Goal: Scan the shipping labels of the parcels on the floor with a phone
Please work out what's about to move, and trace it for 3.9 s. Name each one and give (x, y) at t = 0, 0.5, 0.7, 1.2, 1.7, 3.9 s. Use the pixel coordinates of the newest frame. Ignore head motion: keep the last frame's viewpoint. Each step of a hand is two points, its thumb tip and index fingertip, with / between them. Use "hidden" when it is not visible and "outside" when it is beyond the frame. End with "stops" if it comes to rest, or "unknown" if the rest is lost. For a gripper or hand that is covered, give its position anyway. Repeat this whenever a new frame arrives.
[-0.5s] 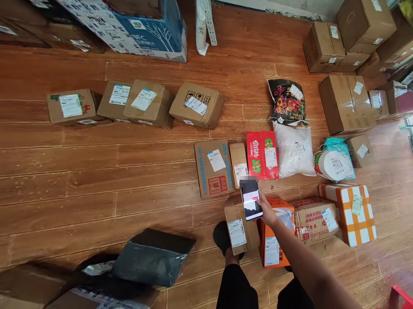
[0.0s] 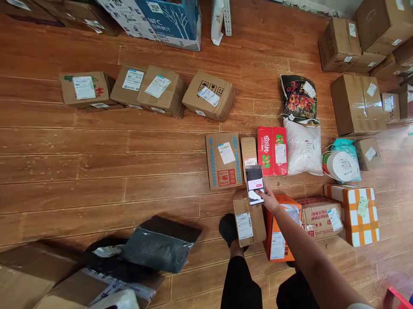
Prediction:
smartphone: (255, 185) (249, 195) (252, 193) (252, 190) (256, 184) (255, 190)
left hand: (242, 234)/(238, 230) (244, 233)/(244, 238) (244, 230)/(243, 234) (243, 226)/(241, 226) (243, 231)/(245, 235) (245, 257)/(240, 256)
right hand: (255, 192)/(255, 180) (250, 200)/(250, 190) (249, 196)/(252, 188) (256, 205)/(252, 185) (257, 193)/(255, 180) (252, 212)/(253, 186)

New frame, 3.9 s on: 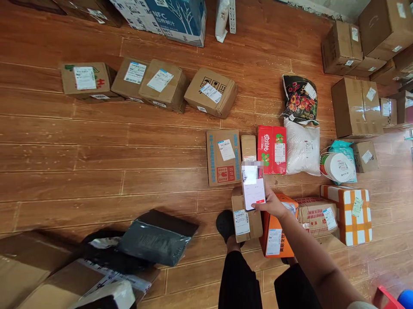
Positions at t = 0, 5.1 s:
smartphone: (254, 186) (217, 168)
right hand: (250, 207)/(252, 183) (213, 184)/(216, 164)

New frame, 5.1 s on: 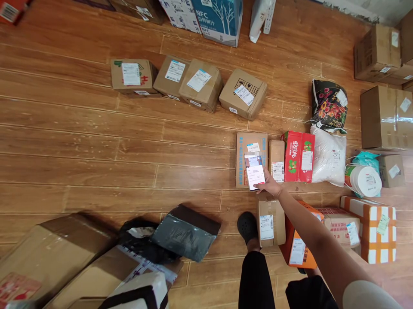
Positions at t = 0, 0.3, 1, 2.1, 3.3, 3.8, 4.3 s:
smartphone: (255, 172) (255, 171) (255, 168) (256, 167) (281, 200) (281, 201) (273, 200)
right hand: (252, 187)/(253, 168) (252, 187)/(253, 167) (252, 182)/(255, 163) (254, 180)/(255, 163) (281, 224)/(281, 193) (280, 222)/(281, 192) (273, 221)/(275, 193)

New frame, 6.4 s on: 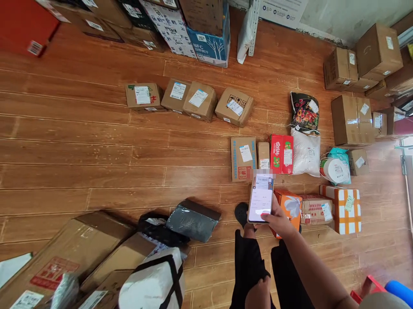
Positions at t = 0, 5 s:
smartphone: (261, 197) (336, 229)
left hand: (257, 288)/(268, 280) (309, 280)/(303, 274)
right hand: (259, 217)/(262, 189) (339, 235)/(335, 226)

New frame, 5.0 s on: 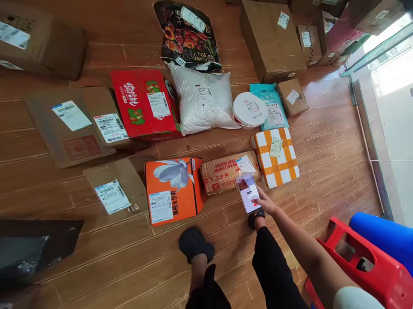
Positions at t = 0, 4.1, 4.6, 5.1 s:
smartphone: (249, 194) (163, 246) (148, 250) (148, 249)
right hand: (251, 202)/(249, 190) (157, 266)/(168, 239) (141, 271)/(154, 243) (142, 271)/(154, 241)

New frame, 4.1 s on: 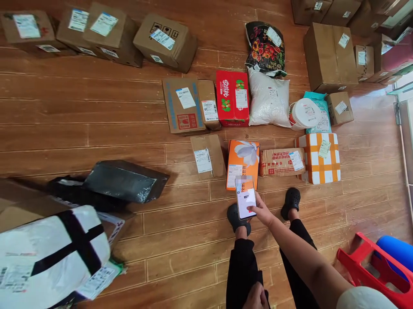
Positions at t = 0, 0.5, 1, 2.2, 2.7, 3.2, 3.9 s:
smartphone: (246, 197) (235, 198) (235, 197) (226, 206) (229, 206) (228, 206) (222, 208)
right hand: (246, 209)/(246, 194) (234, 209)/(237, 195) (234, 209)/(237, 194) (221, 228)/(227, 199) (228, 226)/(232, 201) (227, 225)/(231, 200) (220, 229)/(224, 202)

